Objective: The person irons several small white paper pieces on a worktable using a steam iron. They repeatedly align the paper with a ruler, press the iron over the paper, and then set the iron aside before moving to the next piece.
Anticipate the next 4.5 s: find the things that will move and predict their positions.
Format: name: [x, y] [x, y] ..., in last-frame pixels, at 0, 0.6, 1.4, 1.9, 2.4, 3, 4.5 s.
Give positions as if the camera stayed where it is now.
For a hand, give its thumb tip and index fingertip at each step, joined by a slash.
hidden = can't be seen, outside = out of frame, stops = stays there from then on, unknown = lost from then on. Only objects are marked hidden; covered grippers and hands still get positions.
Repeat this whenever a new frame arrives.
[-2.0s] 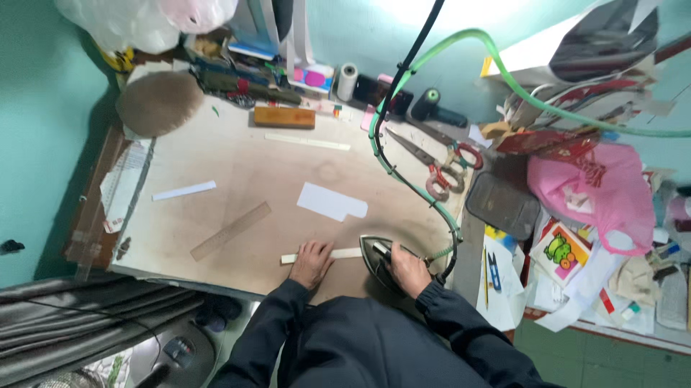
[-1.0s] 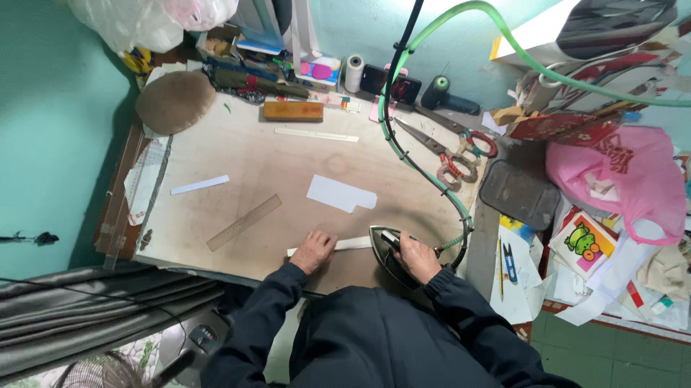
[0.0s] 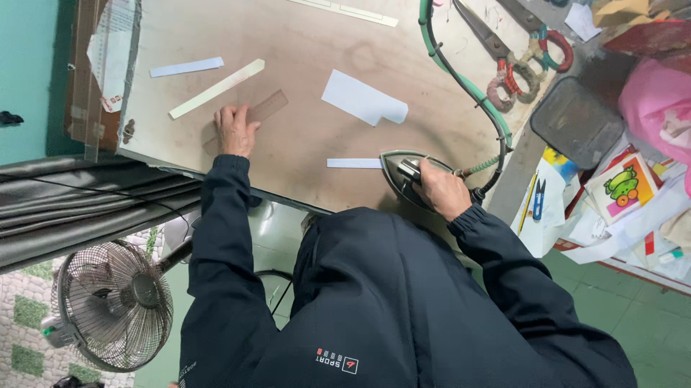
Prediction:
steam iron: [411, 178] [420, 184] [422, 188] [439, 200] [452, 199] [456, 197] [566, 139]
transparent brown ruler: [247, 120] [245, 114] [370, 168] [368, 173] [380, 173] [367, 187] [274, 141]
left hand: [257, 121]/[247, 109] [252, 117]/[247, 106] [380, 170]/[388, 154] [381, 172]/[391, 163] [392, 173]/[403, 162] [377, 186]/[388, 174] [278, 133]/[282, 123]
right hand: [414, 189]/[425, 175] [424, 197]/[433, 181] [429, 202]/[438, 189] [443, 212]/[452, 199] [457, 207]/[466, 198] [459, 199]/[471, 190] [417, 163]/[417, 161]

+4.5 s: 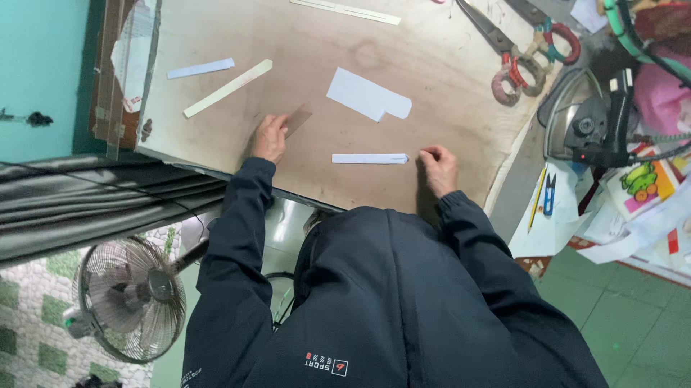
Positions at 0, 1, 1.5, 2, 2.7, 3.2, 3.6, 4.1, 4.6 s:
transparent brown ruler: [280, 133] [261, 138] stops
narrow folded white strip: [370, 158] [377, 162] [378, 168] [378, 167] [381, 167] [300, 115] [215, 68] [216, 71] [202, 57]
left hand: [284, 126]/[287, 116] [351, 167]/[348, 160] [350, 167]/[350, 166] [349, 163]/[345, 154] [352, 168]/[351, 163] [267, 121]/[267, 116] [179, 70]/[177, 68] [177, 73]/[174, 69] [306, 163]/[307, 140]
right hand: [420, 153]/[420, 151] [405, 161]/[406, 157] [409, 173]/[407, 170] [411, 166]/[415, 165] [407, 168]/[409, 162] [325, 108]/[329, 97] [244, 60]/[247, 52] [266, 53]/[265, 44] [402, 110]/[416, 106]

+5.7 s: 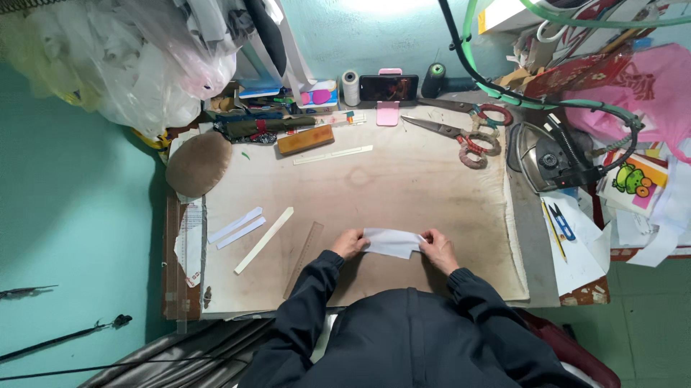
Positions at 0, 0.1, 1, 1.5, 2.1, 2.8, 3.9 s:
cream pointed template strip: [265, 240] [265, 240] [265, 240] [267, 240] [356, 238] [390, 244] [390, 239]
left hand: [372, 240]/[370, 238] [371, 240]/[369, 237] [307, 260]/[298, 253] [285, 231]/[274, 225] [374, 242]/[377, 232] [362, 239]/[362, 235] [362, 232]/[359, 231]
right hand: [419, 244]/[420, 236] [418, 241]/[419, 234] [444, 235]/[448, 233] [468, 243]/[471, 243] [430, 248]/[430, 238] [433, 242]/[436, 244] [432, 239]/[437, 241]

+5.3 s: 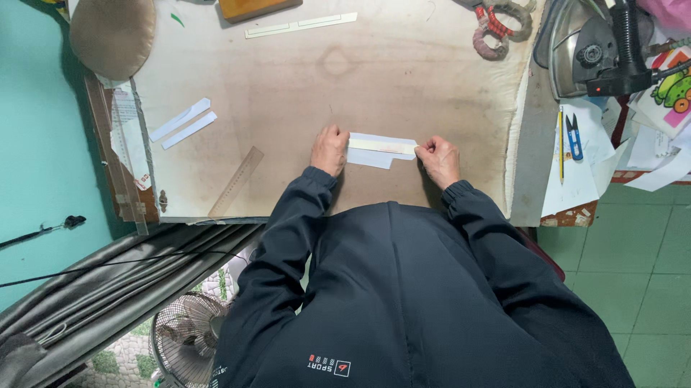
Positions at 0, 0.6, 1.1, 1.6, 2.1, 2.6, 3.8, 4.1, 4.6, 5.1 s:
steam iron: [594, 48] [594, 48] [594, 48] [594, 48] [594, 48] [594, 48] [396, 136] [399, 137] [402, 136] [397, 139]
cream pointed template strip: [374, 145] [366, 144] [366, 147] [366, 151] [364, 152] [365, 152] [357, 153] stops
wide notched white piece: [379, 151] [376, 151] [376, 153] [372, 155] [368, 160] [366, 159] [361, 158] [363, 157] stops
left hand: [341, 149]/[343, 146] [370, 147]/[367, 144] [380, 150]/[371, 149] [381, 148]/[386, 141] [385, 157]/[382, 156] [375, 153]/[379, 152] [378, 155]/[376, 155] [379, 155]/[375, 155] [378, 154]/[376, 155] [344, 151]/[348, 145]
right hand: [419, 150]/[423, 151] [416, 149]/[405, 138] [411, 157]/[406, 153] [406, 157]/[401, 146] [407, 159]/[403, 156] [547, 52]/[542, 55] [409, 138]/[412, 119] [412, 141]/[413, 124] [414, 146]/[415, 131] [408, 147]/[409, 131]

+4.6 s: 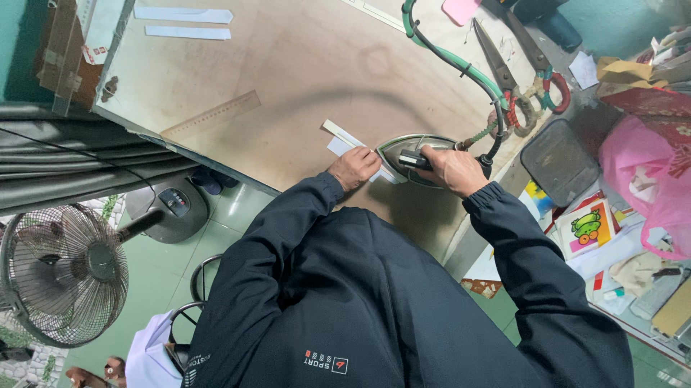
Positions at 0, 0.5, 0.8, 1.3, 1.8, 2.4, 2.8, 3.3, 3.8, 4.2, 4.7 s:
steam iron: [419, 158] [413, 159] [413, 157] [396, 150] [393, 150] [377, 142] [362, 134] [376, 140] [415, 164] [444, 187] [460, 191]
transparent brown ruler: [211, 115] [211, 115] [211, 115] [211, 115] [211, 115] [211, 115] [211, 115] [216, 112] [302, 115] [355, 141] [363, 151]
cream pointed template strip: [364, 150] [363, 149] [363, 148] [351, 138] [348, 134] [339, 127] [362, 149] stops
left hand: [381, 162]/[378, 161] [353, 142]/[361, 139] [346, 137]/[351, 139] [341, 136]/[345, 136] [337, 134]/[345, 133] [334, 133]/[339, 132] [253, 115]/[255, 105] [214, 123]/[202, 112] [332, 104]/[334, 108] [352, 147]/[364, 139] [357, 168]/[380, 157]
right hand: [420, 172]/[427, 159] [414, 170]/[422, 157] [415, 169]/[422, 158] [395, 162]/[406, 148] [395, 162]/[405, 148] [367, 152]/[389, 140] [353, 143]/[373, 133] [374, 151]/[387, 137] [414, 177]/[425, 164] [445, 200]/[455, 186] [462, 195]/[473, 187]

